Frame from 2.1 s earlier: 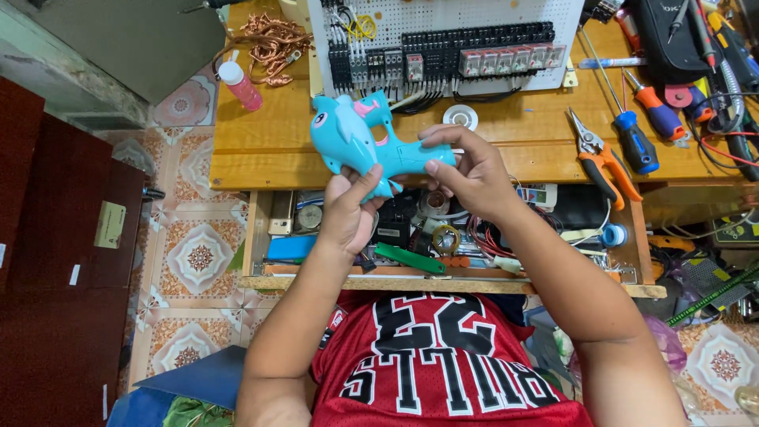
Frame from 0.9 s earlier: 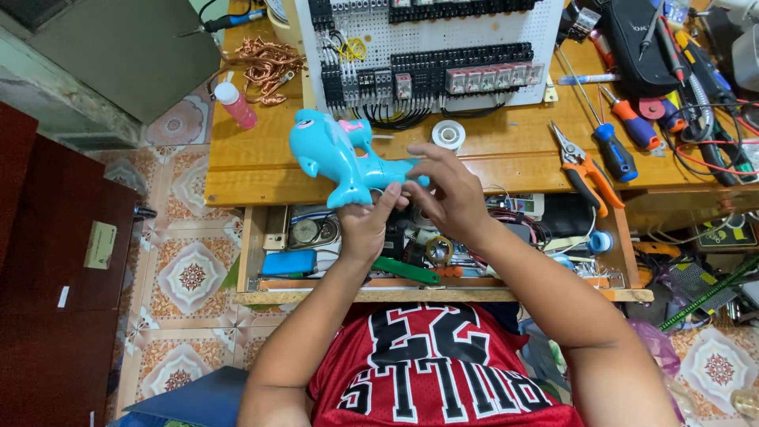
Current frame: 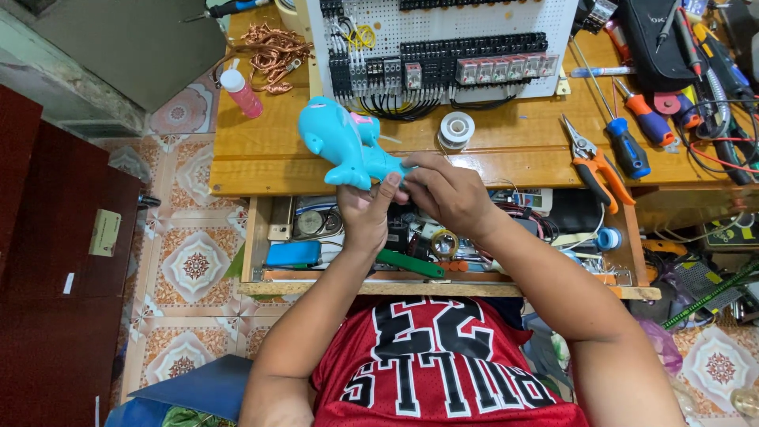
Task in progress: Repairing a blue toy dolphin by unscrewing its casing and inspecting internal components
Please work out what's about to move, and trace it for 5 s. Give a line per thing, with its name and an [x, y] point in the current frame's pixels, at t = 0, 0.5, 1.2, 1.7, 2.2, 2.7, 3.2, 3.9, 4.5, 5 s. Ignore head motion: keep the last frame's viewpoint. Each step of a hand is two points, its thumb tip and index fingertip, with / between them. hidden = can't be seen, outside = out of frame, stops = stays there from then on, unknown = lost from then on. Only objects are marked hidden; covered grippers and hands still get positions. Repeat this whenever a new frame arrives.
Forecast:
long blue and black screwdriver: [614, 122] [614, 122] [614, 122] [614, 122] [614, 122] [614, 122] [614, 122] [614, 122] [622, 123] [698, 97]
left hand: [397, 171]/[386, 174] [398, 173]/[389, 170] [398, 177]/[357, 147] [404, 178]/[365, 152] [392, 171]/[380, 168] [393, 174]/[392, 181] [392, 172]/[391, 178] [390, 176]/[380, 168] [382, 176]/[379, 156] [391, 179]/[399, 165]
right hand: [405, 180]/[406, 176] [409, 175]/[415, 175] [415, 171]/[420, 175] [410, 175]/[416, 178] [398, 183]/[399, 178] [402, 185]/[403, 181] [403, 185]/[402, 185] [409, 186]/[412, 164] [619, 139]/[641, 127] [686, 117]/[697, 118]

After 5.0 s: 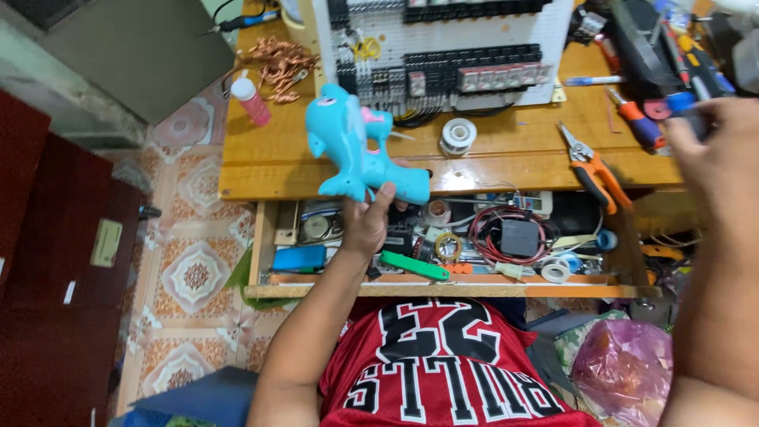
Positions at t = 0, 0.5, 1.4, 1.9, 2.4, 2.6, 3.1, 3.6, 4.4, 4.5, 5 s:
blue toy dolphin: [357, 148] [372, 146] [375, 148] [378, 146] [377, 145] [376, 146] [381, 148] [382, 148] [392, 145] stops
long blue and black screwdriver: [678, 103] [684, 202] [599, 161] [566, 143] [556, 133] [564, 123] [578, 125] [588, 136] [607, 165] [601, 165] [597, 157]
left hand: [393, 181]/[399, 168] [402, 179]/[404, 187] [415, 205]/[414, 175] [422, 201]/[412, 167] [421, 198]/[398, 161] [425, 200]/[400, 160] [432, 192]/[409, 162] [427, 202]/[420, 180] [435, 208]/[396, 153] stops
right hand: [669, 122]/[679, 123] [713, 182]/[709, 158] [673, 151]/[591, 136] [591, 129]/[592, 96] [494, 156]/[506, 150] [502, 155]/[505, 151] [510, 153]/[532, 113] [741, 124]/[556, 115] [662, 148]/[666, 114] [665, 126]/[646, 121] [655, 150]/[665, 104]

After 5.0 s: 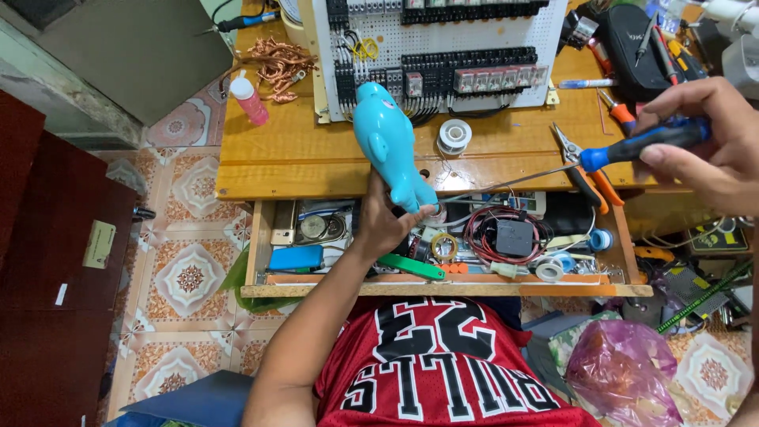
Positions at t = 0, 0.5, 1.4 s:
right hand: [645, 154]/[654, 109] [658, 130]/[643, 135] [645, 174]/[663, 120]

